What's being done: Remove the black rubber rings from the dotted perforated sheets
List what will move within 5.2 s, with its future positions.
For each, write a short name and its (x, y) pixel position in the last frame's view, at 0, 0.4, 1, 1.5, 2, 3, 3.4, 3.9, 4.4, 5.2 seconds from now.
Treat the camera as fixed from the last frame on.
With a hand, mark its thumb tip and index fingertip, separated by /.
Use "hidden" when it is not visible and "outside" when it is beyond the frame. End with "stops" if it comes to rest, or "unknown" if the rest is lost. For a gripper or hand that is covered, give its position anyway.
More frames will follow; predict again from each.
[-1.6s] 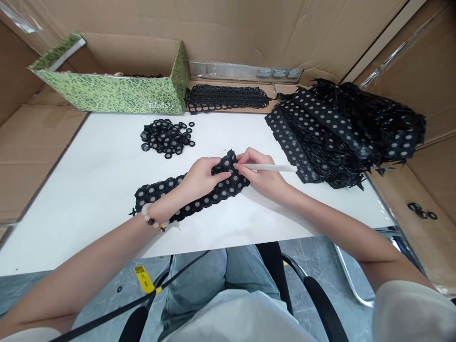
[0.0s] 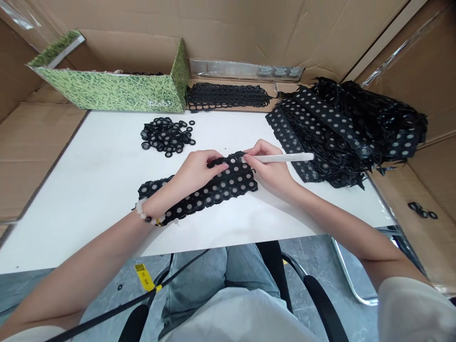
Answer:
white pen-shaped tool: (279, 158) (280, 157) (270, 166) (271, 159) (265, 169) (268, 165) (260, 173) (268, 160) (269, 165) (274, 156)
left hand: (230, 166)/(227, 166) (230, 166)/(227, 169) (231, 169)/(231, 153) (228, 168)/(225, 148) (229, 171)/(228, 147) (230, 178)/(231, 149) (230, 174)/(229, 157) (227, 170)/(221, 157) (229, 177)/(225, 161) (218, 176)/(212, 167)
right hand: (243, 157)/(251, 161) (242, 159)/(251, 163) (237, 164)/(244, 167) (239, 163)/(248, 167) (235, 166)/(243, 170) (237, 171)/(245, 174) (234, 170)/(241, 174) (235, 166)/(245, 168) (236, 168)/(244, 171) (238, 163)/(249, 165)

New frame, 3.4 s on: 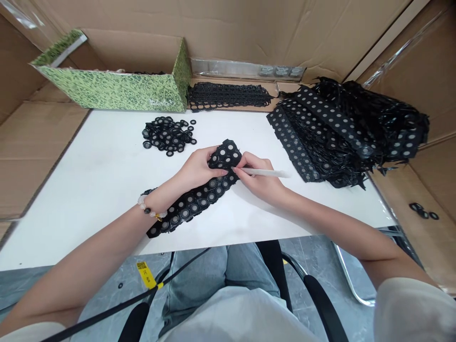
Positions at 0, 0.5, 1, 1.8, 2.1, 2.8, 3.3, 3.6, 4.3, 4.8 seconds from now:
black dotted rubber sheet: (200, 192) (199, 189) (201, 190) (198, 191) (202, 184) (206, 186) (208, 185) (209, 184) (209, 186) (211, 181)
white pen-shaped tool: (261, 172) (268, 159) (269, 164) (274, 155) (277, 153) (272, 158) (271, 162) (272, 159) (272, 159) (275, 155)
left hand: (230, 173)/(230, 156) (227, 169)/(222, 156) (230, 176)/(225, 161) (218, 175)/(213, 167) (222, 167)/(218, 160) (231, 175)/(226, 160) (233, 174)/(228, 159) (231, 172)/(226, 158) (231, 169)/(226, 161) (226, 167)/(221, 161)
right hand: (234, 169)/(242, 174) (235, 165)/(246, 167) (237, 167)/(245, 170) (238, 162)/(250, 165) (239, 160)/(251, 162) (237, 163)/(247, 166) (238, 163)/(247, 168) (239, 160)/(248, 165) (239, 162)/(246, 166) (242, 157)/(249, 163)

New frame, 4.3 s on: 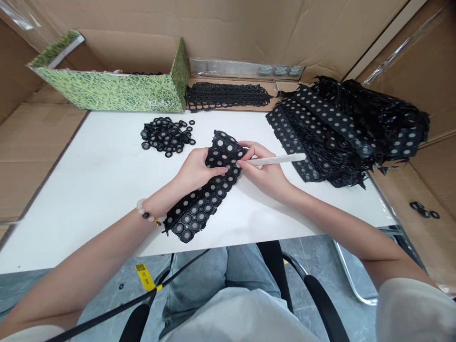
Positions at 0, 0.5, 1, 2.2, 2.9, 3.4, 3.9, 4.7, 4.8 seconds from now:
black dotted rubber sheet: (209, 186) (211, 182) (211, 187) (214, 188) (216, 188) (216, 192) (220, 175) (217, 191) (216, 190)
white pen-shaped tool: (272, 160) (275, 155) (273, 160) (279, 160) (279, 147) (269, 152) (285, 134) (273, 155) (269, 159)
left hand: (230, 169)/(226, 161) (226, 167)/(220, 162) (230, 170)/(224, 169) (235, 168)/(224, 176) (235, 171)/(220, 178) (237, 176)/(223, 179) (223, 161)/(221, 165) (231, 170)/(233, 170) (231, 169)/(232, 170)
right hand: (239, 162)/(246, 167) (242, 157)/(249, 163) (238, 162)/(245, 167) (240, 159)/(248, 164) (244, 154)/(252, 158) (253, 168)/(259, 167) (254, 147)/(266, 150) (240, 163)/(247, 166) (239, 163)/(245, 167)

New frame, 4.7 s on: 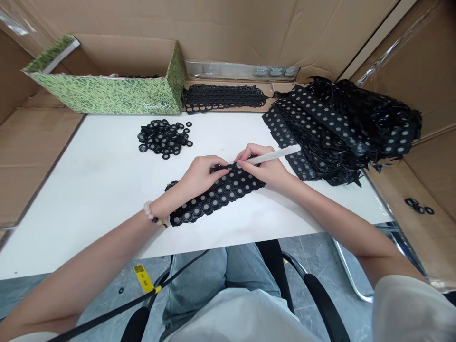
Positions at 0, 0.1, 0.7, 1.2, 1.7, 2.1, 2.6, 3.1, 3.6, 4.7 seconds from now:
black dotted rubber sheet: (214, 192) (214, 191) (213, 191) (213, 190) (213, 190) (209, 188) (210, 187) (210, 186) (208, 175) (207, 178)
white pen-shaped tool: (269, 156) (266, 160) (268, 159) (267, 158) (266, 163) (266, 159) (262, 161) (257, 165) (266, 150) (272, 156)
left hand: (229, 171)/(231, 171) (228, 170)/(230, 171) (230, 176)/(220, 180) (230, 175)/(218, 178) (232, 179)/(220, 179) (227, 178)/(214, 179) (226, 177)/(218, 173) (228, 176)/(221, 166) (223, 158)/(213, 147) (230, 166)/(226, 159)
right hand: (237, 164)/(244, 167) (236, 164)/(242, 167) (235, 165)/(243, 169) (235, 166)/(243, 170) (234, 164)/(241, 170) (233, 168)/(242, 172) (232, 168)/(241, 173) (229, 167)/(238, 172) (238, 154)/(247, 158) (237, 156)/(246, 162)

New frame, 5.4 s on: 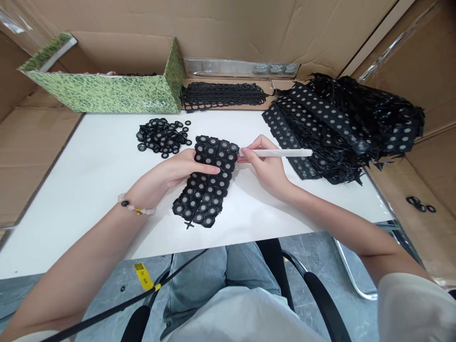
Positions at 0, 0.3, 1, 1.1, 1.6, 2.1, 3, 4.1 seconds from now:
white pen-shaped tool: (276, 153) (275, 148) (271, 150) (272, 148) (270, 152) (266, 159) (239, 169) (269, 132)
right hand: (241, 148)/(250, 156) (242, 146)/(252, 153) (238, 151)/(249, 157) (239, 151)/(249, 157) (237, 153)/(246, 158) (232, 160)/(240, 165) (234, 170)/(233, 171) (261, 134)/(259, 141)

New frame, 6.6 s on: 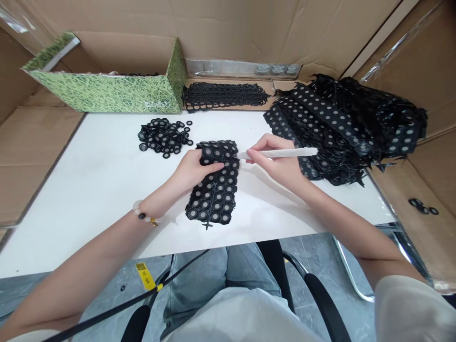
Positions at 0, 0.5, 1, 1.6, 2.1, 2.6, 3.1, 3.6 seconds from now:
white pen-shaped tool: (278, 153) (267, 160) (266, 161) (263, 160) (263, 162) (271, 160) (270, 160) (257, 166)
left hand: (225, 166)/(221, 162) (228, 166)/(222, 162) (227, 167)/(218, 169) (226, 166)/(212, 173) (227, 163)/(214, 169) (227, 161)/(217, 170) (226, 161)/(222, 167) (227, 165)/(222, 173)
right hand: (244, 153)/(251, 161) (239, 157)/(245, 163) (238, 159)/(245, 165) (237, 160)/(242, 164) (238, 159)/(243, 164) (241, 156)/(246, 161) (240, 158)/(245, 162) (235, 161)/(237, 165)

